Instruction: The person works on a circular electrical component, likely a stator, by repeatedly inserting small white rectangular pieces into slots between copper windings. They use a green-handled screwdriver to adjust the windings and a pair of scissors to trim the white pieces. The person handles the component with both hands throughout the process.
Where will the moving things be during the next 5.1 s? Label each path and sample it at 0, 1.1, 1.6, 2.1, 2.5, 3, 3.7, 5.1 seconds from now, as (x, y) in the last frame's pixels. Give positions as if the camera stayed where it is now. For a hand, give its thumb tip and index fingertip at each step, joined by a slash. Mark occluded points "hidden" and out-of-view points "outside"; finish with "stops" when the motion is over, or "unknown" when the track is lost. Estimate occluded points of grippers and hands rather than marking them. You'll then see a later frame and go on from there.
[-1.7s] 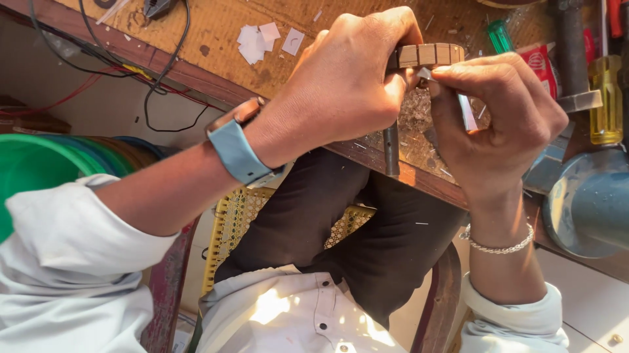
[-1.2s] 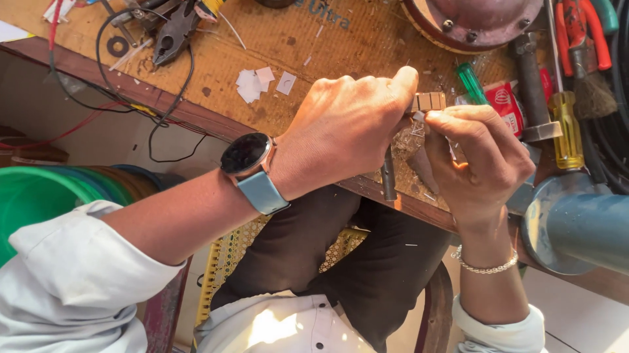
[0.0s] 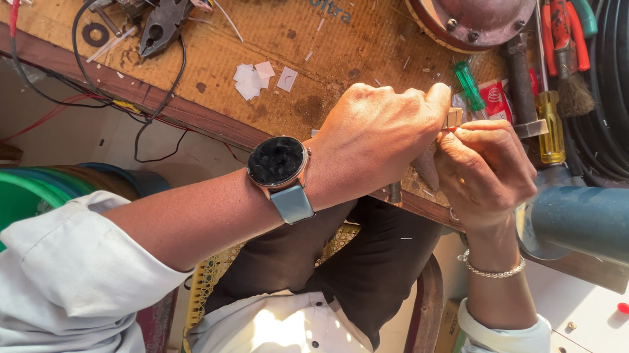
round stator with copper windings and shaft: (423, 118) (415, 124) (407, 119) (383, 155) (380, 173) (380, 171) (384, 168) (376, 163)
small white insulation piece: hidden (437, 135) (413, 151) (390, 166) hidden hidden hidden hidden
left hand: (416, 131)/(419, 112) (413, 129)/(419, 110) (409, 128)/(410, 111) (394, 177)/(411, 134) (375, 195)/(377, 160) (378, 199)/(377, 167) (375, 198)/(379, 168) (381, 193)/(386, 168)
right hand: (434, 142)/(446, 133) (432, 137)/(433, 148) (415, 147)/(420, 139) (386, 170)/(421, 122) (380, 182)/(404, 160) (378, 187)/(406, 162) (398, 176)/(405, 166) (392, 175)/(400, 159)

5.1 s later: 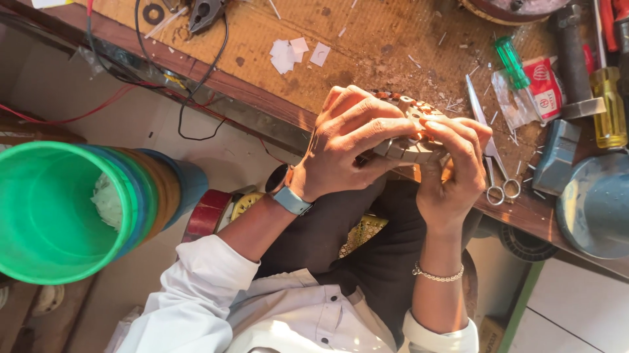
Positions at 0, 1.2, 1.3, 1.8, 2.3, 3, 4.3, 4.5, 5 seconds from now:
round stator with copper windings and shaft: (406, 127) (409, 131) (409, 133) (401, 136) (405, 139) (426, 104) (394, 63) stops
green-handled screwdriver: (519, 78) (519, 78) (519, 78) (543, 58) (541, 189) (517, 196) (463, 108) (508, 122) (469, 109)
left hand: (410, 157)/(414, 126) (390, 163)/(418, 131) (393, 163)/(409, 127) (394, 163)/(399, 134) (388, 165)/(391, 138) (420, 123)/(415, 91) (389, 30)/(377, 17) (384, 28)/(370, 15) (392, 26)/(379, 15)
right hand: (425, 144)/(432, 126) (468, 152)/(485, 126) (498, 126)/(510, 105) (529, 79)/(554, 49) (560, 199)/(547, 192) (524, 205)/(518, 195) (464, 99)/(476, 96) (482, 98)/(497, 93) (474, 102)/(477, 97)

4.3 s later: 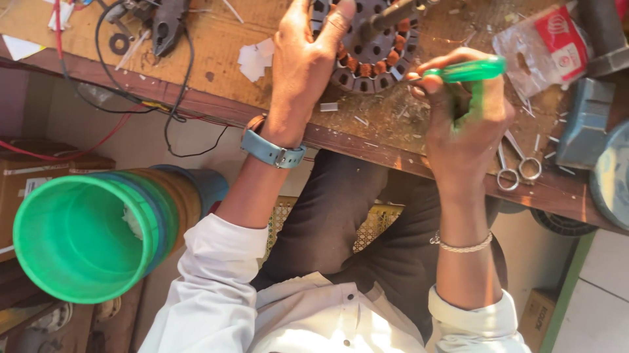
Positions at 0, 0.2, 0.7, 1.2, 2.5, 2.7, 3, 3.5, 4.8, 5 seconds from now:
round stator with copper windings and shaft: (366, 41) (363, 40) (361, 38) (353, 42) (414, 91) (414, 90) (414, 81) (414, 81) (423, 85) (421, 84)
green-handled screwdriver: (457, 73) (508, 80) (469, 73) (531, 108) (574, 39) (542, 21) (534, 6) (516, 17) (522, 29) (521, 24)
left hand: (347, 8)/outside (342, 7)/outside (347, 4)/outside (346, 34)/outside (366, 108)/(420, 75) (358, 112)/(422, 84) (375, 106)/(423, 66) (388, 108)/(410, 73) (406, 125)/(425, 84) (420, 119)/(442, 70)
right hand: (441, 70)/(460, 60) (456, 66)/(479, 53) (453, 70)/(462, 60) (511, 109)/(517, 91) (589, 27)/(559, 20) (567, 15)/(539, 6) outside/(524, 3) (521, 14)/(497, 22) (527, 31)/(495, 43) (527, 29)/(497, 38)

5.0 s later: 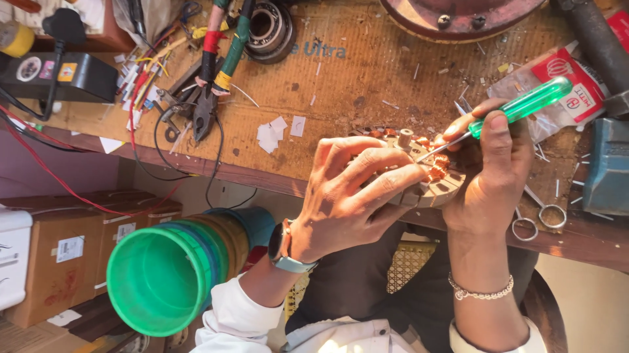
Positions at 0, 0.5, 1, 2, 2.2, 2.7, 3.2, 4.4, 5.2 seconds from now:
round stator with copper windings and shaft: (411, 170) (389, 169) (390, 162) (358, 154) (355, 152) (354, 149) (358, 149) (367, 165) (381, 169)
green-handled screwdriver: (494, 120) (504, 121) (544, 203) (457, 168) (453, 174) (485, 166) (494, 153) (495, 85) (483, 112)
left hand: (412, 201)/(421, 169) (390, 188)/(389, 166) (384, 177)/(397, 152) (391, 154)/(392, 114) (389, 154)/(392, 112) (386, 150)/(382, 114) (382, 152)/(378, 117) (371, 163)/(383, 143) (381, 182)/(389, 154)
right hand: (504, 118)/(482, 120) (513, 122)/(496, 119) (535, 207)/(547, 192) (421, 171)/(427, 140) (423, 182)/(421, 149) (455, 168)/(487, 127) (472, 166)/(494, 109) (505, 73)/(522, 33) (404, 173)/(412, 139)

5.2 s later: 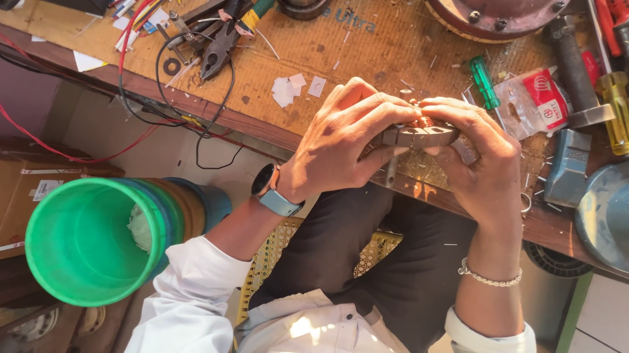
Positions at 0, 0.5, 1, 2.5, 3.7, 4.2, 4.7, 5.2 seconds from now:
metal scissors: (493, 152) (493, 152) (493, 152) (526, 177) (395, 269) (387, 273) (403, 285) (572, 206)
small white insulation piece: hidden hidden hidden (317, 155) (380, 236) (390, 234) (387, 235) (393, 236)
left hand: (396, 147)/(418, 115) (395, 149)/(411, 121) (352, 113)/(342, 66) (307, 161)/(311, 151) (376, 231)/(380, 225) (387, 231)/(390, 229) (383, 230)/(388, 226) (386, 233)/(390, 235)
right hand: (417, 144)/(433, 112) (427, 147)/(432, 104) (511, 178)/(526, 170) (527, 231)/(548, 222) (373, 329)/(366, 282) (373, 328)/(363, 290) (393, 328)/(382, 302) (544, 237)/(578, 217)

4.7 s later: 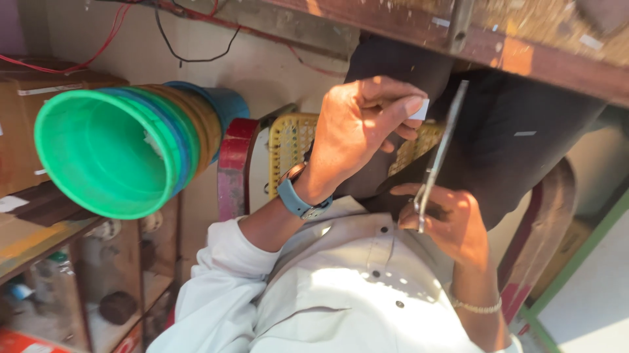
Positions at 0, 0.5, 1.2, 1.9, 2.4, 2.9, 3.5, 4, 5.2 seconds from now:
metal scissors: (434, 172) outside outside stops
small white insulation piece: (419, 109) (426, 110) (430, 103) (455, 128) (451, 117) (470, 106) (477, 113) (442, 108) (469, 153)
left hand: (413, 102)/(420, 97) (417, 106)/(423, 108) (420, 108)/(425, 104) (433, 131)/(439, 124) (441, 122)/(441, 116) (463, 118)/(466, 99) (469, 116)/(477, 103) (432, 117)/(436, 109) (458, 158)/(463, 149)
right hand: (423, 219)/(408, 193) outside (440, 108)/(445, 93) (464, 150)/(485, 133) (455, 125)/(460, 106) (481, 108)/(483, 98) (473, 110)/(491, 93) (457, 112)/(465, 101) (472, 171)/(492, 144)

